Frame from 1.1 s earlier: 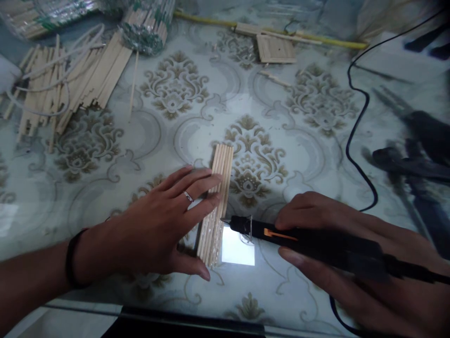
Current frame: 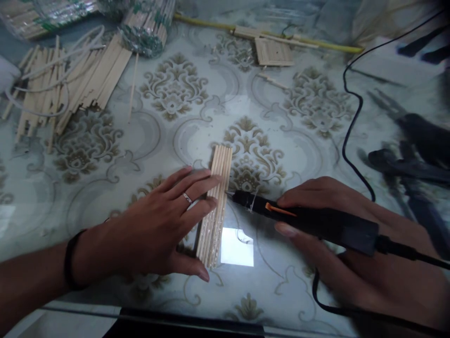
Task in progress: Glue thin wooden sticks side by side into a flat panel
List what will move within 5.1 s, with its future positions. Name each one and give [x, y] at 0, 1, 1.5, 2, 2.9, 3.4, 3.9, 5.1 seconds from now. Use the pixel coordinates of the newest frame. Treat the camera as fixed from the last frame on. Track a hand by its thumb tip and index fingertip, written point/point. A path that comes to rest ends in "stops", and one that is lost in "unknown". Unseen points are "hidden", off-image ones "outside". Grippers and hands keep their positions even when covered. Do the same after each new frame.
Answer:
black hot glue gun with orange trigger: [309, 221] [309, 241] [310, 247] [311, 255] [304, 238] [309, 244] [309, 259] [300, 264]
left hand: [216, 278]/[215, 208] [214, 283]/[215, 211] [212, 277]/[218, 209] [213, 282]/[217, 208] [215, 284]/[213, 210] [214, 286]/[215, 208] [215, 287]/[216, 208] [212, 277]/[217, 208]
right hand: [282, 221]/[276, 215] [306, 250]/[268, 225] [302, 244]/[269, 229] [297, 246]/[267, 232] [313, 243]/[267, 221] [301, 244]/[271, 227] [292, 255]/[272, 248] [285, 254]/[271, 258]

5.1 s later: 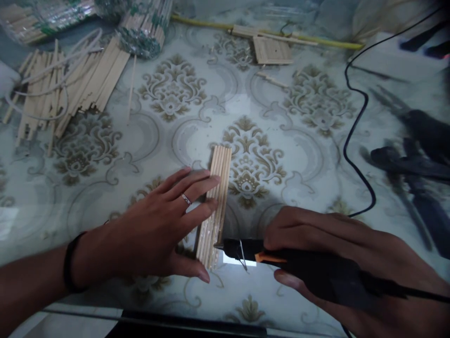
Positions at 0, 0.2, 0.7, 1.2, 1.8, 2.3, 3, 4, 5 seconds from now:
black hot glue gun with orange trigger: [301, 266] [303, 262] [295, 277] [300, 266] [302, 263] [298, 282] [296, 290] [300, 268] [300, 261]
right hand: [285, 256]/[271, 260] [290, 255]/[274, 260] [279, 269]/[265, 276] [277, 256]/[271, 262] [287, 253]/[270, 254] [282, 284]/[261, 268] [275, 286]/[256, 274] [294, 267]/[268, 256] [281, 252]/[267, 256]

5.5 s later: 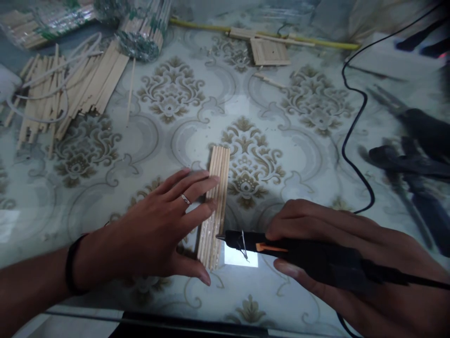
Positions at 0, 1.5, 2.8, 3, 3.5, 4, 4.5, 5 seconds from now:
black hot glue gun with orange trigger: [300, 253] [299, 248] [302, 239] [302, 235] [302, 239] [302, 250] [301, 241] [299, 222]
right hand: [284, 246]/[271, 252] [280, 242]/[270, 246] [281, 236]/[273, 235] [282, 235]/[270, 228] [290, 240]/[270, 231] [293, 246]/[272, 242] [277, 238]/[274, 239] [277, 222]/[273, 218]

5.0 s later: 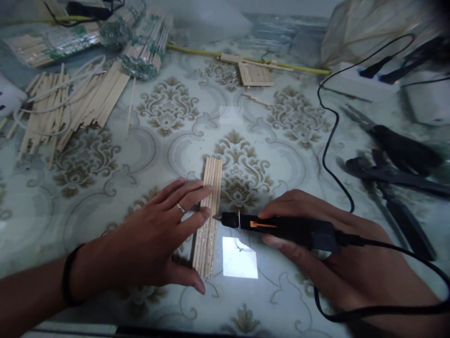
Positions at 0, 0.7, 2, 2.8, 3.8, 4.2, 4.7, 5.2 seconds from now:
black hot glue gun with orange trigger: [283, 229] [292, 191] [294, 198] [292, 201] [297, 215] [296, 222] [297, 230] [294, 227]
left hand: [210, 289]/[210, 217] [198, 300]/[211, 230] [199, 295]/[218, 226] [200, 299]/[217, 226] [203, 300]/[219, 225] [202, 299]/[213, 229] [203, 297]/[215, 233] [202, 308]/[216, 233]
right hand: [265, 230]/[261, 225] [281, 192]/[275, 181] [286, 205]/[268, 193] [289, 211]/[266, 193] [285, 220]/[269, 211] [284, 226]/[267, 219] [279, 234]/[270, 237] [273, 231]/[266, 233]

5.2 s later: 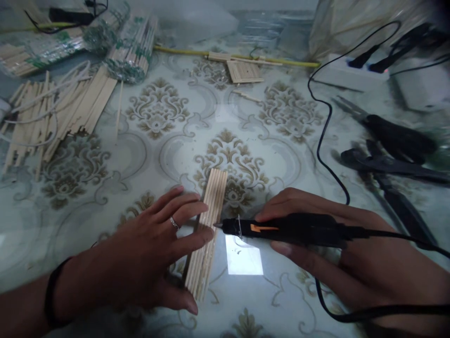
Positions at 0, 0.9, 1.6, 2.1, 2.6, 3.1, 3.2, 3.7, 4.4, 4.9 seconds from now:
black hot glue gun with orange trigger: [288, 228] [292, 224] [291, 220] [291, 219] [291, 223] [290, 221] [290, 219] [289, 219] [289, 228] [289, 213]
right hand: [267, 233]/[261, 236] [271, 230]/[268, 236] [270, 227]/[271, 235] [271, 226]/[272, 234] [274, 229]/[269, 232] [271, 229]/[268, 234] [271, 227]/[270, 233] [269, 225]/[270, 234] [269, 234]/[263, 237] [268, 223]/[268, 229]

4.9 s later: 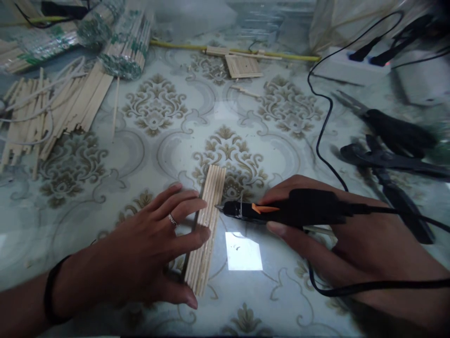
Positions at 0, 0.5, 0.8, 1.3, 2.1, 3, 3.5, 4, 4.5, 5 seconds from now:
black hot glue gun with orange trigger: [288, 208] [289, 207] [290, 200] [292, 199] [291, 196] [290, 215] [290, 198] [292, 195] [290, 210] [297, 211]
right hand: [267, 219]/[267, 224] [269, 215]/[282, 231] [271, 206]/[268, 212] [273, 205]/[268, 213] [270, 205]/[264, 208] [268, 224]/[266, 235] [267, 205]/[259, 207] [270, 201]/[260, 201] [270, 219]/[267, 227] [272, 220]/[264, 221]

